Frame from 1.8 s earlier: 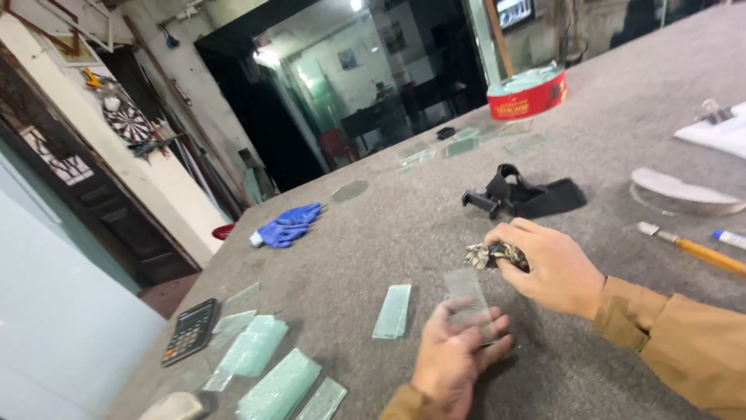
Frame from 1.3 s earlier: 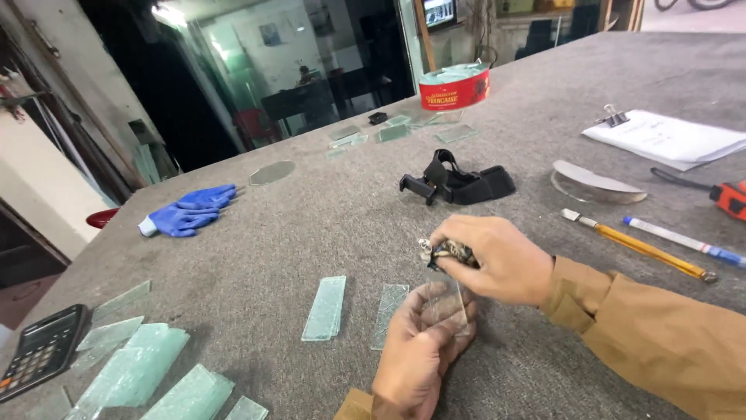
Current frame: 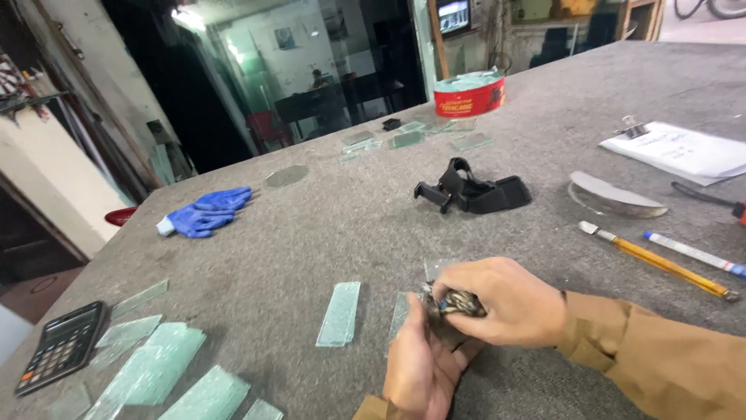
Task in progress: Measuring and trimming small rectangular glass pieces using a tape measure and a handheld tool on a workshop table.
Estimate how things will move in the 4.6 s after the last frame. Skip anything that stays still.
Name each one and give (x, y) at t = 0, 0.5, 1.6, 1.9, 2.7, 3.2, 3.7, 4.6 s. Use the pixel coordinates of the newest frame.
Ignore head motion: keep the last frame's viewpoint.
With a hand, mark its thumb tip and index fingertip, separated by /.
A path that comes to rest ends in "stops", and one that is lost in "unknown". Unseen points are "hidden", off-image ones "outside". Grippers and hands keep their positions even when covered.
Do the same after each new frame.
patterned cloth rag: (455, 303) (459, 291) (465, 319) (467, 289) (471, 286) (464, 296) (458, 298) (460, 263)
small rectangular glass piece: (441, 297) (442, 306) (435, 300) (444, 314) (345, 305) stops
small rectangular glass piece: hidden hidden hidden hidden hidden hidden (184, 415) (386, 312)
left hand: (409, 296)/(460, 290) (415, 291)/(473, 301) (418, 291)/(504, 349) (424, 289)/(496, 319) (359, 294)/(331, 314) (368, 312)/(330, 306) outside (380, 332)/(383, 317)
right hand: (451, 316)/(447, 311) (449, 296)/(441, 285) (452, 329)/(440, 327) (454, 303)/(449, 301) (461, 296)/(460, 290) (466, 303)/(459, 299) (456, 306)/(460, 298) (454, 271)/(456, 263)

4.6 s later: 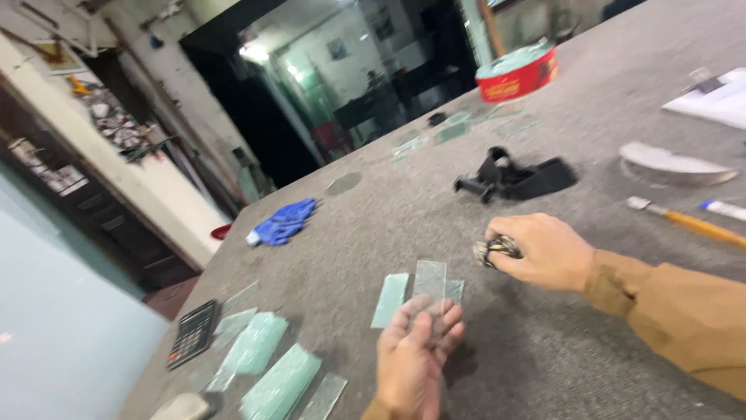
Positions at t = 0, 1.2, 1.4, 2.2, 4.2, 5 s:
patterned cloth rag: (498, 249) (504, 241) (498, 244) (486, 296) (499, 221) (516, 229)
small rectangular glass piece: (428, 297) (486, 276) (485, 282) (464, 272) (451, 291) (459, 295)
left hand: (423, 315)/(426, 301) (491, 291)/(486, 272) (492, 289)/(495, 272) (437, 274)/(469, 262) (430, 279)/(429, 266) (480, 296)/(452, 297)
right hand: (491, 256)/(494, 248) (482, 249)/(491, 244) (480, 257)/(501, 251) (480, 298)/(474, 299) (505, 231)/(496, 221) (509, 234)/(511, 227)

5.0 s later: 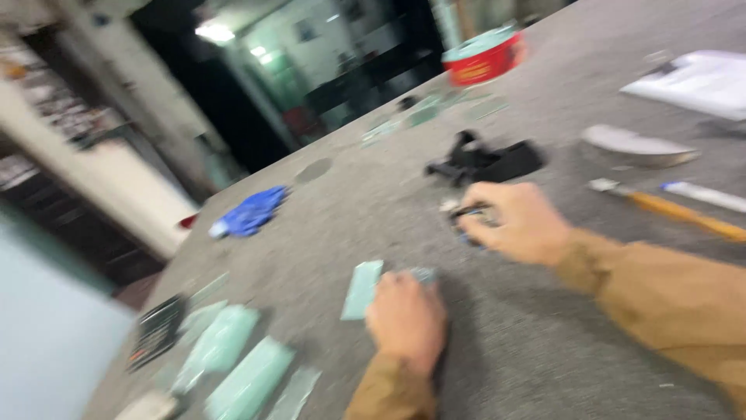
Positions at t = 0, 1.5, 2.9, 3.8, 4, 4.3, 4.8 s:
patterned cloth rag: (472, 218) (478, 227) (454, 277) (449, 246) (436, 280) (450, 249) (462, 256)
small rectangular glass piece: (417, 286) hidden (408, 297) stops
small rectangular glass piece: (294, 394) (429, 264) (437, 280) (424, 288) (422, 281) (452, 293) (388, 274)
left hand: (439, 286)/(412, 287) (434, 280)/(430, 260) (399, 258)/(461, 244) (418, 264)/(441, 286) (410, 258)/(453, 286) (417, 259)/(478, 309) (404, 262)/(383, 266)
right hand: (465, 223)/(467, 217) (478, 245)/(473, 232) (456, 292)/(453, 278) (440, 256)/(437, 247) (427, 293)/(427, 270) (435, 262)/(441, 245) (448, 270)/(458, 253)

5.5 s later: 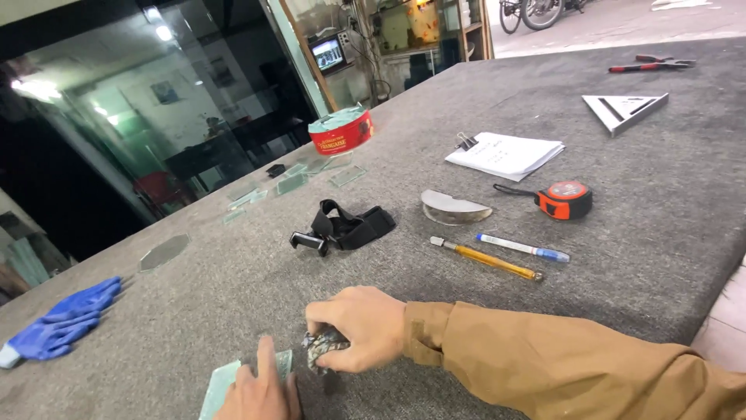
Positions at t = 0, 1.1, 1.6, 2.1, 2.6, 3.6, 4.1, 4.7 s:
patterned cloth rag: (325, 346) (332, 346) (339, 290) (324, 317) (328, 309) (333, 349) (330, 299) (332, 298)
small rectangular glass piece: (275, 376) (260, 392) stops
small rectangular glass piece: hidden outside (278, 378) (322, 346) (333, 349) (308, 348) (324, 358) (312, 353)
left hand: (298, 377)/(267, 337) outside (287, 392)/(294, 393) (343, 359)/(338, 326) (352, 366)/(344, 333) (274, 346)/(332, 323) (282, 347)/(340, 334) (303, 352)/(320, 360)
right hand: (322, 363)/(321, 335) (319, 359)/(333, 338) (328, 290)/(347, 281) (311, 329)/(318, 314) (312, 334)/(318, 315) (329, 358)/(330, 345) (312, 324)/(325, 303) (316, 294)/(321, 303)

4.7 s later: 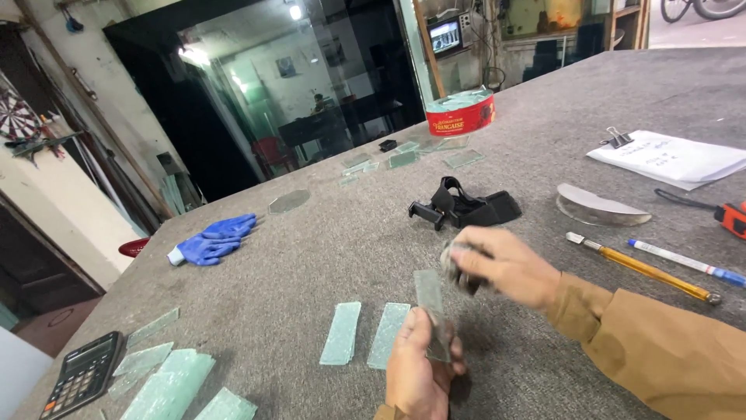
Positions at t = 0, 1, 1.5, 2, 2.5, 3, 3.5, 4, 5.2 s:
patterned cloth rag: (465, 266) (471, 248) (460, 265) (464, 269) (457, 274) (454, 270) (458, 271) (453, 278) (444, 302)
small rectangular glass piece: (432, 313) (400, 275) (389, 320) (389, 336) stops
small rectangular glass piece: hidden hidden hidden hidden outside (360, 343) (451, 326) (432, 319) (433, 321)
left hand: (422, 311)/(436, 322) (394, 285)/(402, 270) (398, 320)/(366, 333) (349, 334)/(319, 313) outside (371, 372)/(343, 346) (432, 325)/(437, 316) (406, 322)/(424, 304) (406, 325)/(431, 311)
right hand: (451, 259)/(452, 269) (453, 249)/(468, 241) (443, 272)/(454, 253) (447, 279)/(458, 261) (441, 284)/(451, 265) (439, 272)/(454, 265) (441, 268)/(459, 265) (434, 291)/(441, 282) (434, 310)/(447, 298)

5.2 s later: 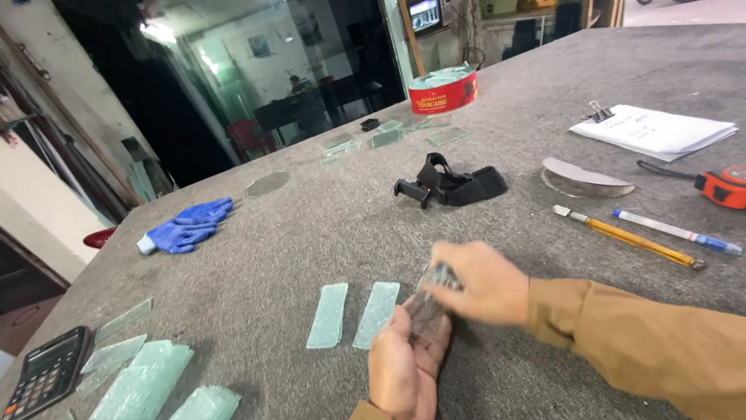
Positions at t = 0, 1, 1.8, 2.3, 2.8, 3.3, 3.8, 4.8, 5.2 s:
patterned cloth rag: (438, 283) (461, 245) (458, 248) (448, 291) (453, 270) (462, 284) (482, 257) stops
orange tape measure: (725, 187) (725, 187) (725, 187) (725, 187) (725, 187) (725, 187) (725, 187) (530, 205) (463, 287)
small rectangular glass piece: (427, 303) (420, 295) (408, 292) (380, 282) (377, 271) (381, 271) (385, 286) (459, 315) (473, 337)
left hand: (399, 309)/(424, 294) (394, 309)/(405, 290) (408, 293)/(403, 290) (379, 286)/(378, 280) (375, 281)/(366, 271) (378, 282)/(369, 277) (382, 292)/(381, 293) (462, 324)/(459, 316) (462, 328)/(461, 317)
right hand: (428, 293)/(441, 280) (449, 227)/(449, 239) (447, 227)/(440, 236) (437, 314)/(447, 304) (443, 265)/(426, 258) (427, 283)/(433, 295) (463, 242)/(462, 202) (512, 238)/(510, 201) (447, 303)/(458, 270)

